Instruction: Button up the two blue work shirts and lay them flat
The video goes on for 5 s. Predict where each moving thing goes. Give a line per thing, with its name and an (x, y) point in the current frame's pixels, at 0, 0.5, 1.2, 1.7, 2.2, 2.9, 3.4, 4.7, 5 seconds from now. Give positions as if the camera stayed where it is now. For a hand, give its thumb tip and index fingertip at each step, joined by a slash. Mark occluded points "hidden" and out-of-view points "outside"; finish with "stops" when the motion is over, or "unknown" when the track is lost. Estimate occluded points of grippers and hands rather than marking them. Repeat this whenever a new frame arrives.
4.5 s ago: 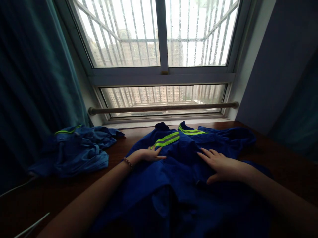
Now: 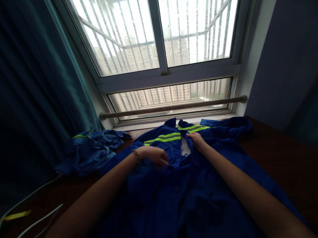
left hand: (168, 165)/(165, 166) (181, 143)/(179, 141) (179, 139)/(178, 140) (177, 143)/(178, 138) (179, 138)/(179, 139) (178, 141)/(179, 140) stops
right hand: (186, 135)/(188, 136) (186, 137)/(185, 139) (189, 133)/(187, 135) (179, 146)/(178, 143) (181, 147)/(180, 142) (186, 141)/(182, 139) (177, 138)/(178, 142) (181, 138)/(180, 142) (180, 139)/(178, 140)

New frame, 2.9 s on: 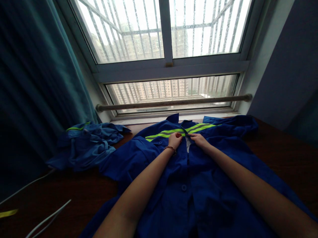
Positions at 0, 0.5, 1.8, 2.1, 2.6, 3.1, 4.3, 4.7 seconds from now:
right hand: (191, 138)/(186, 135) (182, 135)/(182, 138) (186, 135)/(184, 139) (185, 136)/(182, 136) (185, 136)/(182, 134) (185, 138)/(180, 137) (185, 144)/(184, 143) (182, 154)/(182, 148)

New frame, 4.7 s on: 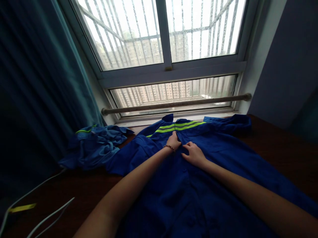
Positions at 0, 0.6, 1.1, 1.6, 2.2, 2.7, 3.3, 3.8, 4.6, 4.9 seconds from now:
left hand: (180, 144)/(179, 135) (179, 147)/(179, 146) (178, 146)/(179, 145) (181, 142)/(179, 141) (181, 141)/(179, 145) (180, 143)/(176, 144) (178, 143)/(174, 142) unknown
right hand: (182, 153)/(182, 148) (182, 150)/(181, 143) (183, 142)/(181, 147) (183, 139)/(180, 140) (184, 145)/(180, 145) (183, 148)/(178, 147) (184, 146)/(182, 147) (182, 145)/(183, 148) (182, 149)/(183, 149) (185, 157)/(185, 155)

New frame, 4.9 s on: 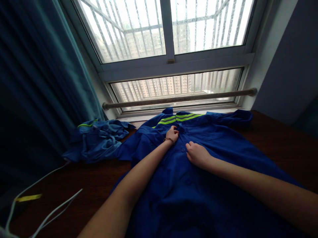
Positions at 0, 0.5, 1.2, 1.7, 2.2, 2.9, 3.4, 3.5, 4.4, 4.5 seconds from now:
left hand: (179, 134)/(178, 129) (182, 146)/(184, 145) (181, 146)/(182, 146) (184, 147)/(180, 146) (185, 144)/(181, 146) (183, 145)/(179, 145) stops
right hand: (188, 151)/(187, 150) (187, 145)/(190, 146) (186, 145)/(185, 144) (184, 144)/(182, 146) (182, 149)/(183, 147) (184, 146)/(184, 145) (184, 145)/(185, 144) (184, 144)/(185, 145) (185, 146)/(184, 146) (185, 147)/(184, 146)

